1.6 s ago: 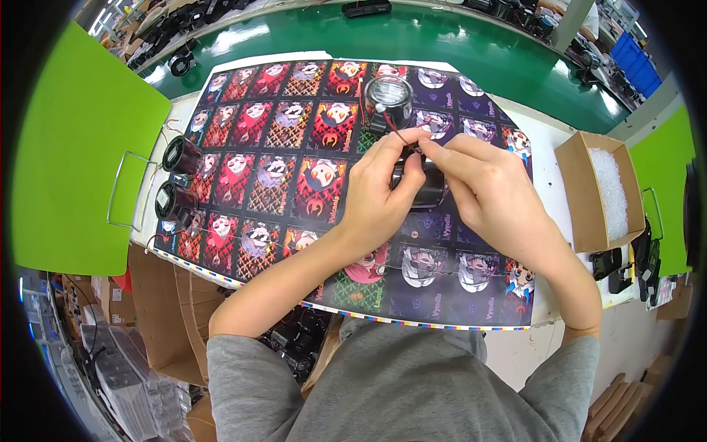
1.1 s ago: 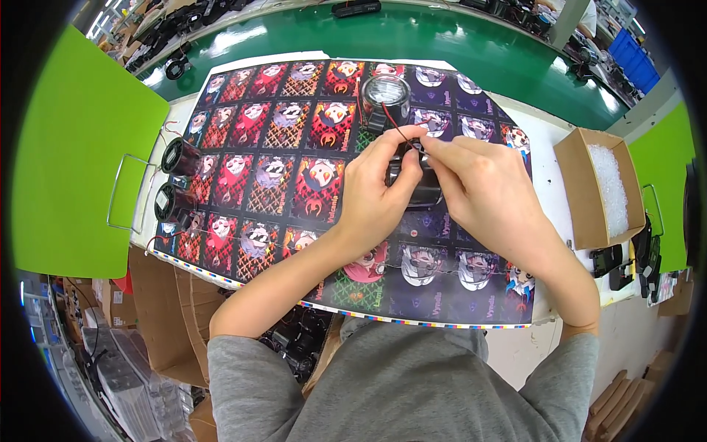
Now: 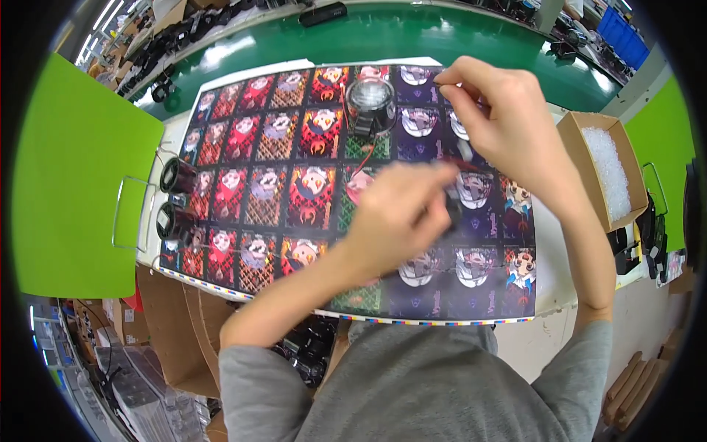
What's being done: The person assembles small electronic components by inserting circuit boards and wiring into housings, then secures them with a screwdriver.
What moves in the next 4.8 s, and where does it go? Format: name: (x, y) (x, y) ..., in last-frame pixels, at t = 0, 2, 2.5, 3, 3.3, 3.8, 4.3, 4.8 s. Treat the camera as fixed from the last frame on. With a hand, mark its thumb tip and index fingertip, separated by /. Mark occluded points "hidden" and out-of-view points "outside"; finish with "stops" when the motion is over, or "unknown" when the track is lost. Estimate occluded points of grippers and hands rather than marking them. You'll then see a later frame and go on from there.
black cylindrical housing with wires: (440, 208) (308, 18) stops
black cylindrical housing with wires: (370, 104) hidden (364, 98) (386, 125) (390, 125) (392, 124) (391, 124) (402, 130)
thin metal tool: hidden hidden (513, 167) (512, 164) (500, 158) (489, 165) (477, 159) (469, 101)
left hand: (427, 189)/(440, 165) (413, 88)/(413, 52) (381, 170)/(402, 150) (447, 180)/(466, 158) (449, 175)/(455, 151) (449, 181)/(448, 134) (448, 174)/(436, 123) (428, 140)/(424, 98)
right hand: (454, 81)/(452, 74) (511, 161)/(513, 144) (515, 172)/(512, 164) (509, 171)/(507, 161) (498, 160)/(500, 156) (479, 177)/(485, 172) (462, 172)/(457, 163) (455, 108)/(459, 99)

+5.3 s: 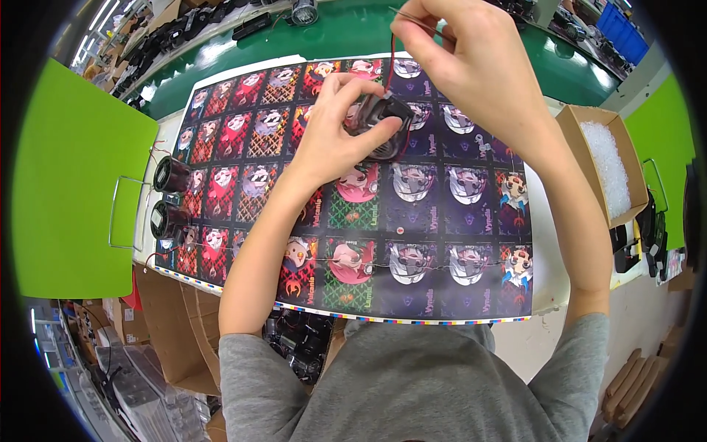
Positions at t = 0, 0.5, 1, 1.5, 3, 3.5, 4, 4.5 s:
black cylindrical housing with wires: (383, 125) (379, 139) (389, 141) (380, 138) (359, 129) (364, 128) stops
thin metal tool: (418, 22) (404, 23) (430, 30) (447, 48) hidden hidden hidden hidden
left hand: (395, 125)/(379, 94) (397, 128)/(398, 108) (418, 154)/(408, 110) (398, 126)/(393, 95) (354, 106)/(354, 86) (356, 101)/(355, 85) (362, 103)/(360, 84) (363, 103)/(367, 79)
right hand: (410, 27)/(416, 27) (396, 23)/(405, 25) (419, 28)/(425, 29) (436, 42)/(439, 43) (383, 105)/(376, 99) (385, 109)/(372, 89) (384, 110)/(370, 94) (382, 105)/(368, 88)

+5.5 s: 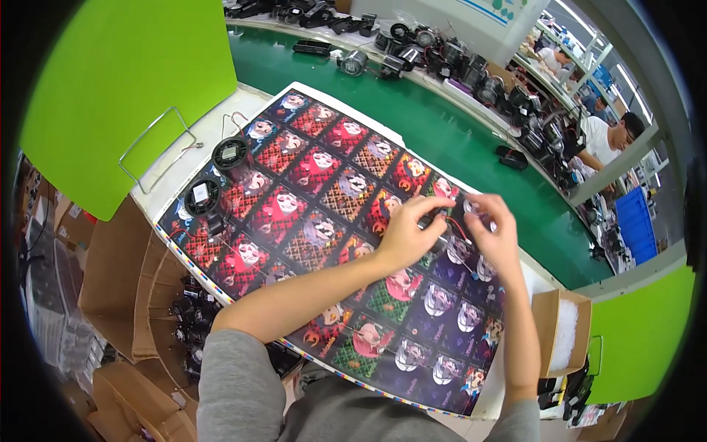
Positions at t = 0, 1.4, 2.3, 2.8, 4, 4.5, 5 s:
black cylindrical housing with wires: (431, 227) (429, 258) (430, 258) (426, 262) (417, 252) (419, 229) (420, 233)
black cylindrical housing with wires: (392, 66) (391, 72) (485, 58) hidden hidden hidden hidden
left hand: (443, 218)/(450, 202) (443, 261)/(452, 234) (442, 259)/(450, 234) (441, 262)/(448, 242) (428, 252)/(437, 230) (413, 212)/(420, 193) (425, 206)/(428, 193)
right hand: (467, 214)/(468, 195) (379, 78)/(395, 56) (477, 50)/(491, 48) (406, 80)/(409, 56) (460, 97)/(461, 76) (466, 169)/(456, 156) (456, 230)/(456, 214)

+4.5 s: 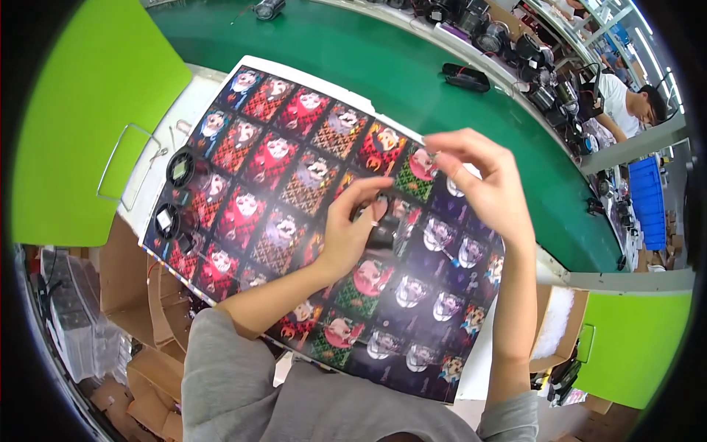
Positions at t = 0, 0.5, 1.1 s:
left hand: (380, 205)/(389, 181) (394, 196)/(398, 181) (404, 204)/(407, 184)
right hand: (440, 159)/(427, 142) (433, 220)/(435, 201) (429, 220)/(422, 204)

